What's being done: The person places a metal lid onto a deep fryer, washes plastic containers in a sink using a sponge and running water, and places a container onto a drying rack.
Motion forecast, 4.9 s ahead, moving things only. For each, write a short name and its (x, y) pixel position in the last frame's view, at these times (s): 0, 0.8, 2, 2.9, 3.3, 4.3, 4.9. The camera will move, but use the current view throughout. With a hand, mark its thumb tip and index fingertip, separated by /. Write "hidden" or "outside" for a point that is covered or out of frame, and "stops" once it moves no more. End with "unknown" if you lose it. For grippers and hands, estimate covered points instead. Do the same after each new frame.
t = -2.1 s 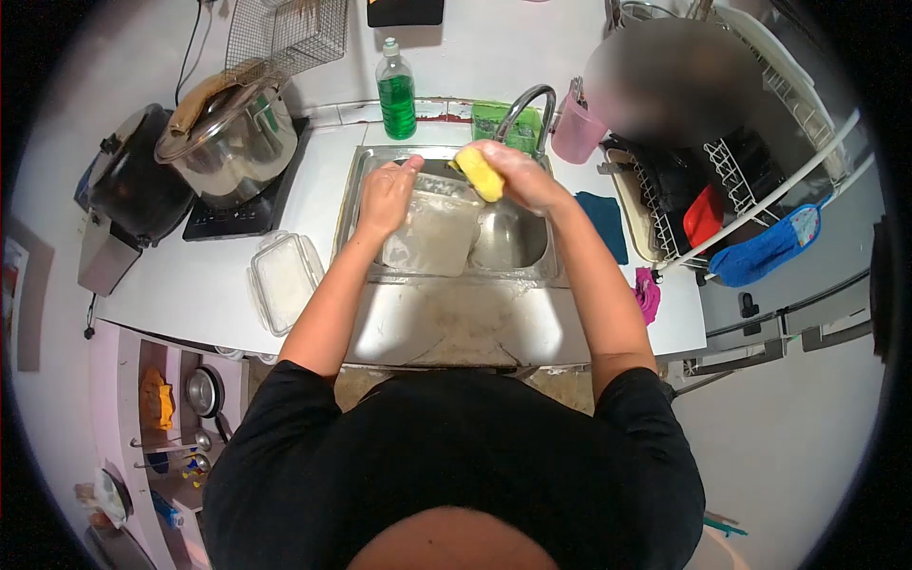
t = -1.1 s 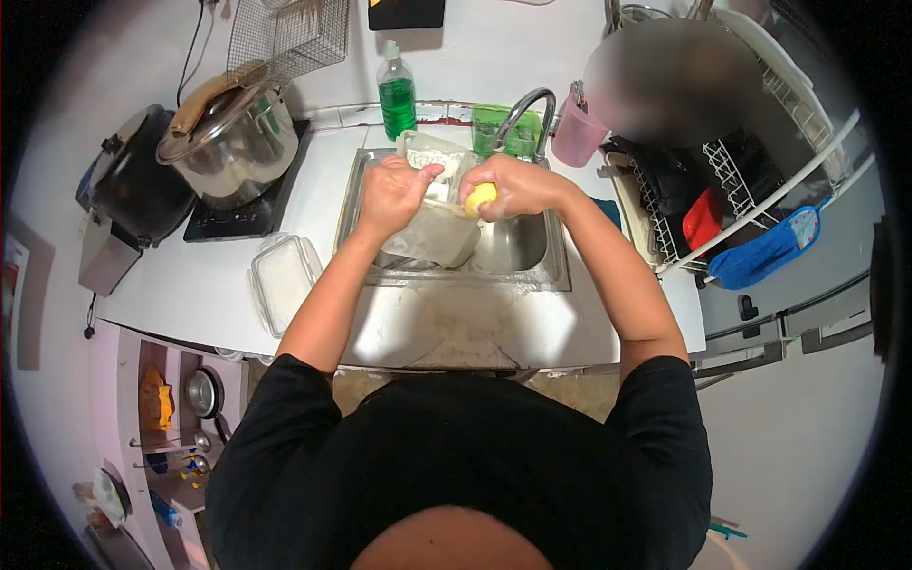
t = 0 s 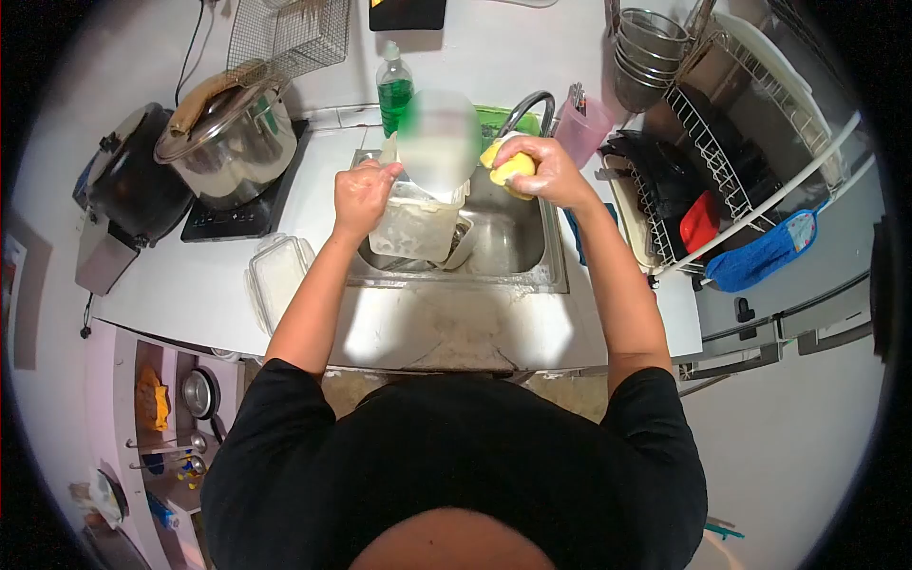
clear plastic container with SHOYU label: (423, 199) (428, 181) (428, 215) (427, 221) (427, 225) (427, 225) (436, 217)
yellow sponge: (509, 167) (481, 185) (436, 192) (428, 188) (440, 190) (442, 191) (460, 173)
left hand: (401, 170)/(395, 187) (423, 209)/(377, 157) (388, 175)/(406, 202) (384, 187)/(398, 205) (390, 186)/(404, 201) stops
right hand: (514, 183)/(501, 167) (475, 192)/(479, 180) (437, 186)/(444, 181) (425, 201)/(427, 191) (428, 198)/(429, 186) (433, 192)/(439, 177) (453, 172)/(463, 159)

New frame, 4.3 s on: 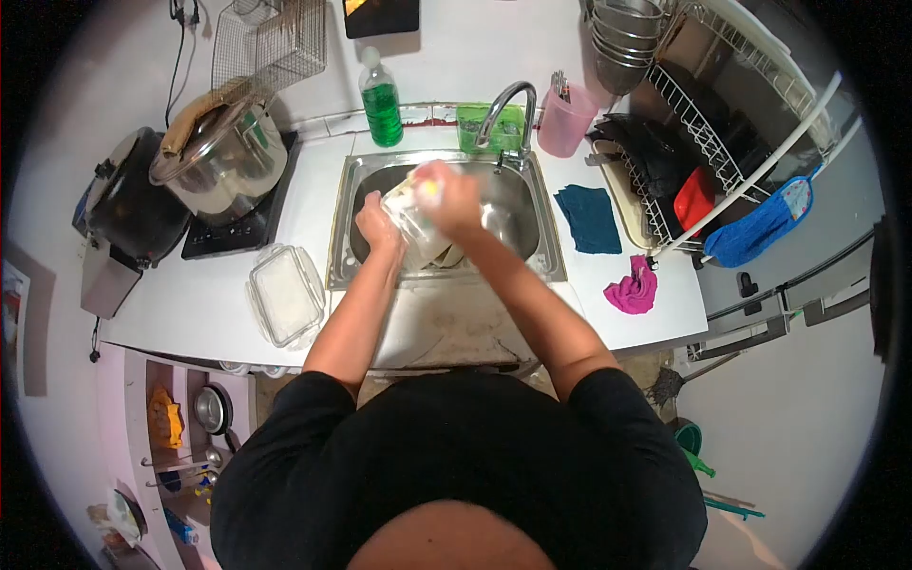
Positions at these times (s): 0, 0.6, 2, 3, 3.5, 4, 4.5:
clear plastic container with SHOYU label: (418, 224) (426, 215) (420, 221) (426, 221) (417, 245) (416, 242) (404, 219)
yellow sponge: (428, 188) (443, 169) (434, 171) (437, 167) (420, 209) (413, 187) (451, 152)
left hand: (378, 191)/(391, 194) (380, 186)/(392, 196) (379, 183)/(393, 191) (377, 186)/(389, 190) (408, 170)/(408, 195) (384, 163)/(396, 192) (368, 147)/(374, 184)
right hand: (419, 190)/(423, 175) (436, 169)/(445, 155) (424, 177)/(429, 168) (438, 164)/(444, 155) (410, 184)/(413, 178) (416, 201)/(417, 177) (452, 159)/(459, 127)

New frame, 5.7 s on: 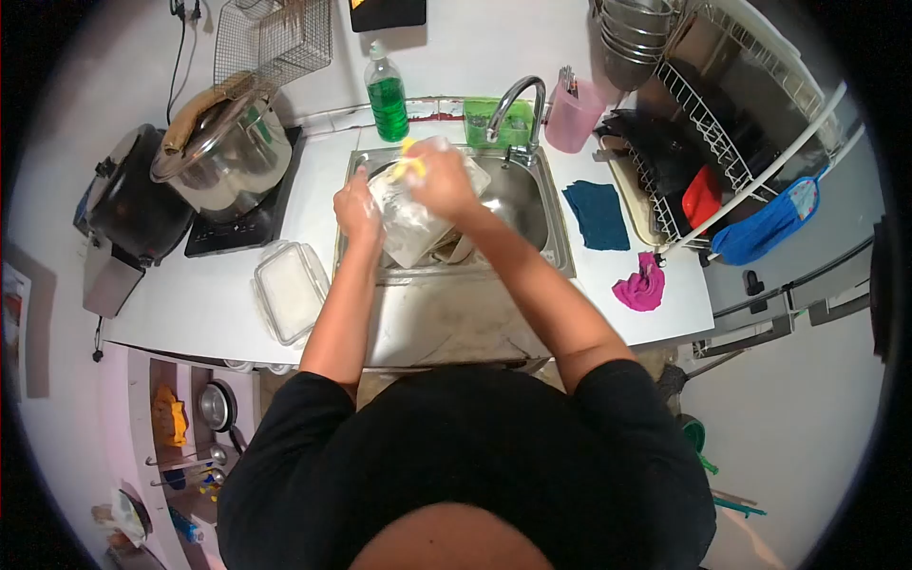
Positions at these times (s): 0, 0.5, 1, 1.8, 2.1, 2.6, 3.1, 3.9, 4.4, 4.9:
clear plastic container with SHOYU label: (416, 218) (450, 184) (448, 180) (423, 208) (423, 206) (414, 215) (416, 215) (417, 206) (412, 227) (414, 215)
yellow sponge: (412, 161) (370, 171) (360, 197) (410, 169) (395, 176) (407, 173) (444, 153) (431, 150) (419, 160) (405, 172)
left hand: (364, 169)/(377, 193) (369, 172)/(388, 180) (362, 177)/(372, 184) (366, 174)/(379, 187) (364, 173)/(378, 193) (354, 187)/(367, 200) (336, 203)/(354, 223) (412, 172)/(388, 205) (401, 183)/(387, 206) (373, 187)/(381, 206)
right hand: (411, 174)/(413, 155) (384, 193)/(384, 175) (379, 199)/(375, 177) (404, 175)/(406, 160) (390, 181)/(395, 168) (408, 177)/(407, 164) (440, 155)/(439, 144) (443, 161)/(443, 145) (408, 180)/(402, 172) (406, 168)/(408, 154)

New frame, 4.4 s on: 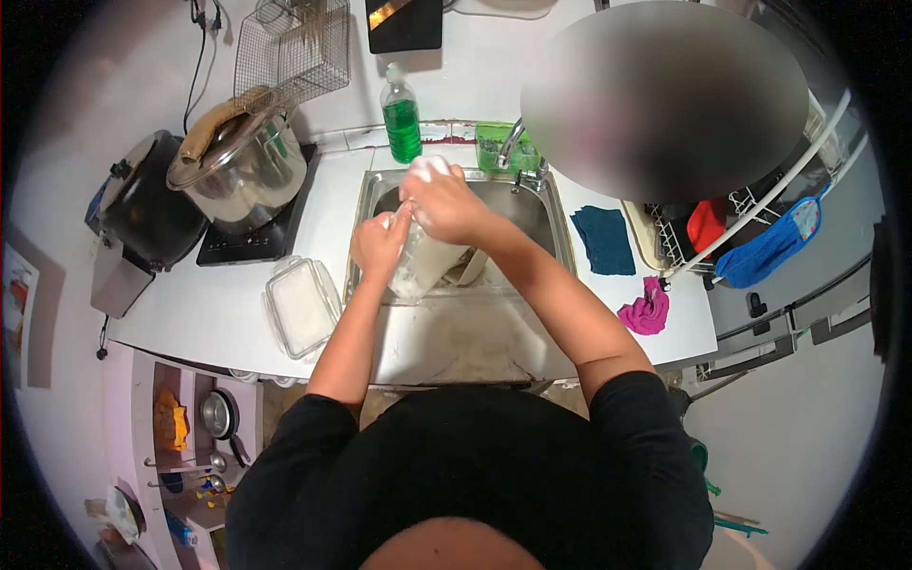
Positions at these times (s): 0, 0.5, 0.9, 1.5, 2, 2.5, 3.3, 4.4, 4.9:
clear plastic container with SHOYU label: (425, 249) (427, 238) (427, 227) (435, 225) (429, 222) (430, 229) (441, 229) (416, 227) (408, 225)
yellow sponge: (433, 185) (421, 197) (395, 213) (402, 221) (459, 170) (452, 181) (440, 197) (452, 173) hidden
left hand: (415, 207)/(401, 228) (388, 209)/(395, 228) (376, 202)/(385, 229) (386, 200)/(398, 216) (369, 209)/(389, 203) (368, 214)/(392, 210) (425, 213)/(403, 195) (346, 210)/(371, 213) (344, 236)/(371, 218)
right hand: (423, 204)/(417, 196) (422, 193)/(423, 179) (406, 207)/(397, 199) (415, 213)/(409, 200) (456, 172)/(454, 162) (455, 177)/(450, 166) (429, 167)/(430, 165) (435, 176)/(448, 170) (445, 201)/(446, 197)

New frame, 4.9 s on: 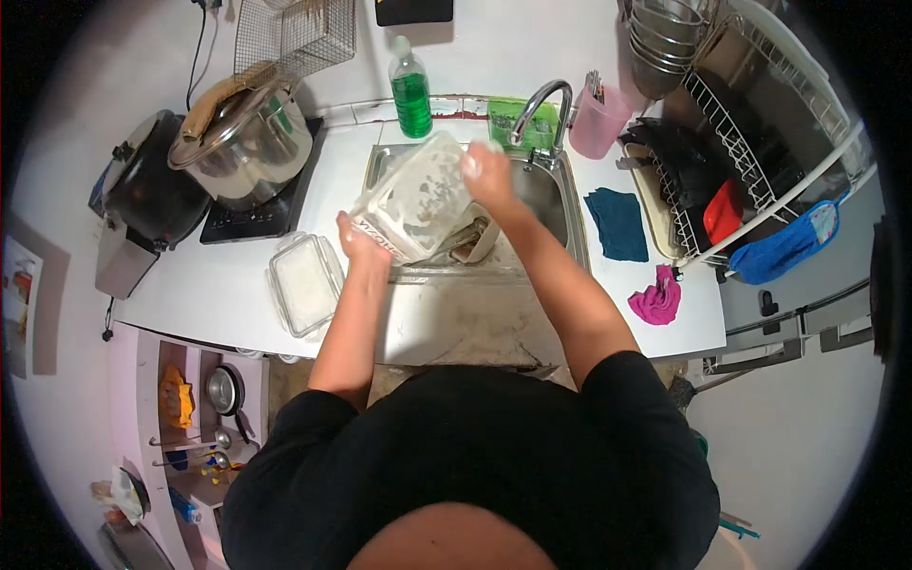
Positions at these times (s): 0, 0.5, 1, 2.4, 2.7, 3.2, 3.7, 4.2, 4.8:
clear plastic container with SHOYU label: (415, 201) (432, 196) (430, 200) (469, 216) (504, 228) (495, 222) (481, 215) (479, 208) (474, 213)
left hand: (348, 213)/(377, 194) (361, 211)/(387, 193) (361, 216)/(391, 198) (465, 202)/(470, 187) (508, 189)/(515, 183) (477, 176)/(480, 170) (437, 182)/(447, 193) (491, 187)/(493, 177) (450, 162)/(456, 173)
right hand: (454, 178)/(455, 173) (412, 198)/(416, 193) (441, 189)/(447, 189) (510, 161)/(510, 168) (488, 157)/(483, 158) (483, 152)/(476, 165) (471, 151)/(458, 159) (482, 156)/(474, 156) (483, 160)/(471, 157)

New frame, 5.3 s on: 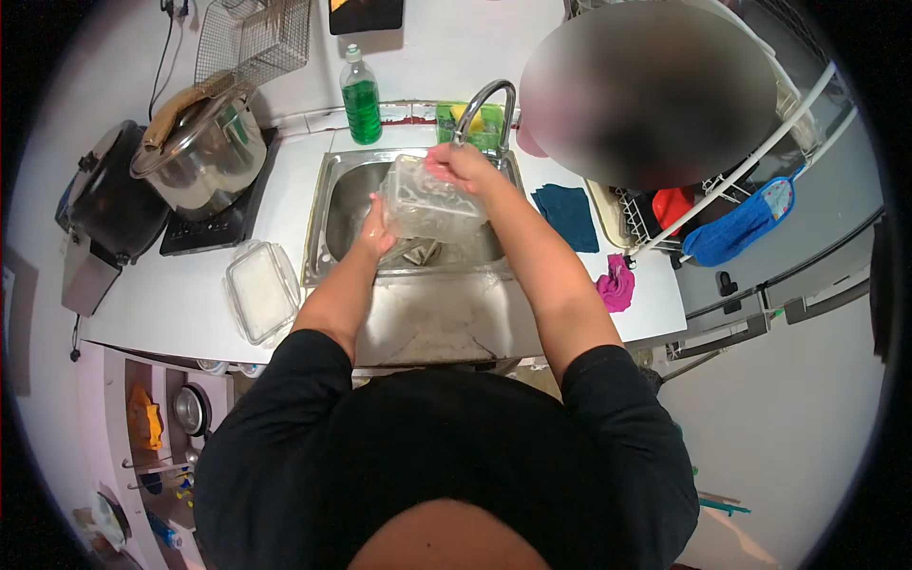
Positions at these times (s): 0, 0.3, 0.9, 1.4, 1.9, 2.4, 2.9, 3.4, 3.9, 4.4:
clear plastic container with SHOYU label: (432, 199) (427, 197) (409, 199) (421, 198) (425, 216) (429, 202) (426, 204) (458, 223) (446, 215) (441, 205)
left hand: (380, 194)/(402, 201) (363, 201)/(390, 199) (363, 209)/(397, 199) (358, 201)/(376, 189) (404, 228)/(401, 200) (398, 222)/(390, 194) (401, 220)/(388, 191) (449, 234)/(449, 188) (431, 229)/(441, 184) (437, 225)/(417, 175)
right hand: (437, 156)/(431, 154) (468, 168)/(467, 176) (429, 177)/(420, 156) (448, 152)/(458, 149) (442, 182)/(443, 176) (440, 219)/(412, 220) (443, 211)/(432, 209) (438, 159)/(433, 161) (426, 155)/(422, 165) (453, 153)/(447, 156)

